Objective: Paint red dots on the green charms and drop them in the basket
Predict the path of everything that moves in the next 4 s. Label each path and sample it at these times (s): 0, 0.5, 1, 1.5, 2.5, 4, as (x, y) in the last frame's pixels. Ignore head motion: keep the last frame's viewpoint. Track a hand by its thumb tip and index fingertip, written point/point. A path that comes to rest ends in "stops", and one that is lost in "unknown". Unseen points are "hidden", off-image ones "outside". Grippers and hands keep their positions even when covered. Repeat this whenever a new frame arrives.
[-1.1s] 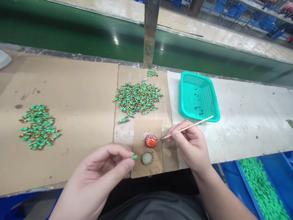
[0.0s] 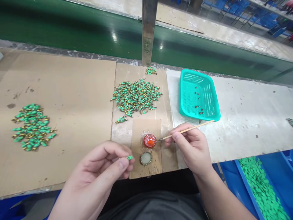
thin wooden brush: (186, 130) (186, 130) (184, 131) (188, 133) (204, 163) (212, 167)
small green charm: (130, 158) (130, 156) (129, 156) (132, 156) (141, 174) (141, 179)
left hand: (134, 154)/(123, 163) (135, 153)/(126, 160) (134, 152)/(125, 160) (133, 154)/(127, 163) (141, 169)/(137, 181) (140, 173)/(136, 183)
right hand: (171, 131)/(172, 136) (172, 131)/(172, 136) (168, 134)/(169, 136) (173, 135)/(174, 137) (176, 167)/(174, 171) (178, 174)/(181, 177)

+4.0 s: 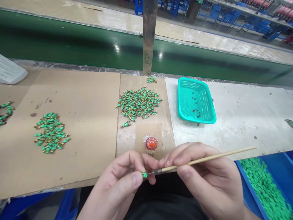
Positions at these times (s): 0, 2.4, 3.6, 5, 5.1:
thin wooden brush: (202, 160) (216, 131) (217, 166) (210, 163) (209, 162)
small green charm: (145, 175) (157, 149) (176, 155) (171, 157) (170, 157)
left hand: (144, 170)/(141, 179) (160, 144)/(152, 156) (176, 154)/(172, 165) (171, 152)/(167, 169) (170, 152)/(166, 168)
right hand: (175, 168)/(177, 167) (191, 129)/(208, 131) (180, 161)/(202, 171) (179, 160)/(195, 164) (179, 160)/(195, 164)

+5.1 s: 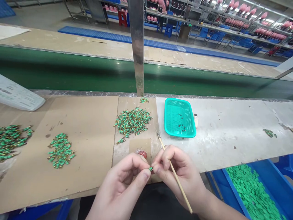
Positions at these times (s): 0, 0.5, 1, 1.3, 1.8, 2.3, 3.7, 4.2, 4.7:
thin wooden brush: (174, 172) (173, 173) (173, 170) (180, 161) (188, 151) (184, 152) (166, 148) (167, 148) (174, 162)
small green charm: hidden hidden hidden hidden hidden hidden (127, 166) (125, 167) (134, 179)
left hand: (151, 165)/(150, 178) (149, 165)/(147, 177) (150, 163)/(148, 172) (133, 128)/(136, 129) (57, 159)/(66, 156) (57, 153)/(52, 159) (129, 168)/(124, 173) (126, 167)/(121, 175) (134, 181)/(132, 185)
right hand: (153, 171)/(168, 173) (153, 168)/(166, 173) (155, 163)/(165, 169) (164, 152)/(165, 156) (182, 153)/(177, 151) (174, 157)/(171, 155) (153, 151)/(155, 154) (156, 150)/(158, 154) (161, 169)/(161, 168)

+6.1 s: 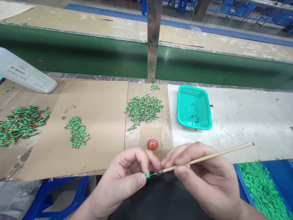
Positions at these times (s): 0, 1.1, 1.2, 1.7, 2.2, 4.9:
thin wooden brush: (202, 159) (206, 164) (206, 163) (204, 161) (204, 162) (202, 160)
small green charm: (147, 175) (148, 173) (148, 173) (148, 174) (148, 175) (161, 164)
left hand: (149, 177)/(149, 178) (149, 176)/(148, 177) (149, 176)/(148, 177) (149, 177)/(148, 178) (148, 178)/(147, 178) (163, 161)/(154, 168)
right hand: (173, 171)/(175, 169) (169, 171)/(173, 174) (169, 171)/(174, 173) (170, 170)/(175, 172) (169, 172)/(174, 172) (181, 153)/(181, 160)

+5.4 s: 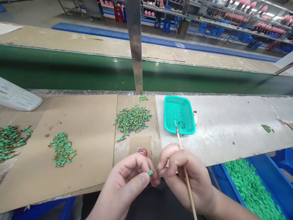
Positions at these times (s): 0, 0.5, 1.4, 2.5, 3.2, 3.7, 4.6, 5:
thin wooden brush: (186, 172) (181, 176) (180, 172) (172, 176) (174, 199) (184, 175) (191, 151) (168, 142)
small green charm: (150, 173) (150, 174) (148, 173) (148, 174) (149, 193) hidden hidden hidden
tiny brown charm part: (158, 170) (152, 173) (152, 171) hidden hidden hidden hidden hidden
left hand: (150, 172)/(148, 181) (151, 172)/(148, 180) (149, 171)/(146, 182) (145, 169)/(144, 183) (150, 186)/(144, 199) (136, 131)/(135, 136) (69, 160)/(72, 163) (110, 162)/(107, 161)
right hand: (160, 172)/(169, 181) (157, 176)/(164, 188) (156, 171)/(154, 172) (153, 174)/(149, 180) (153, 192)/(150, 201) (165, 167)/(163, 168) (175, 149)/(171, 148) (158, 144)/(159, 147)

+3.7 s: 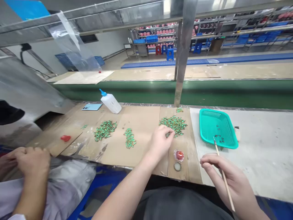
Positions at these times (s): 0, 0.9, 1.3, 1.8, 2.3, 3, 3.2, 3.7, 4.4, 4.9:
thin wooden brush: (224, 175) (232, 156) (205, 146) (203, 148) (210, 146) (212, 148) (212, 150) (215, 151) stops
small green charm: hidden hidden (157, 149) (165, 151) (176, 154) (180, 160) stops
left hand: (176, 132)/(174, 136) (133, 143)/(133, 146) (157, 150)/(154, 151) (171, 152)/(167, 159) (178, 152)/(175, 159) (181, 157)/(176, 164) (182, 157)/(178, 164) (184, 155)/(179, 163) stops
right hand: (203, 163)/(201, 165) (213, 151)/(208, 151) (196, 145)/(196, 149) (192, 147)/(193, 152) (200, 146)/(202, 150) (197, 153)/(198, 152) (196, 155)/(197, 153) (195, 157)/(198, 154) stops

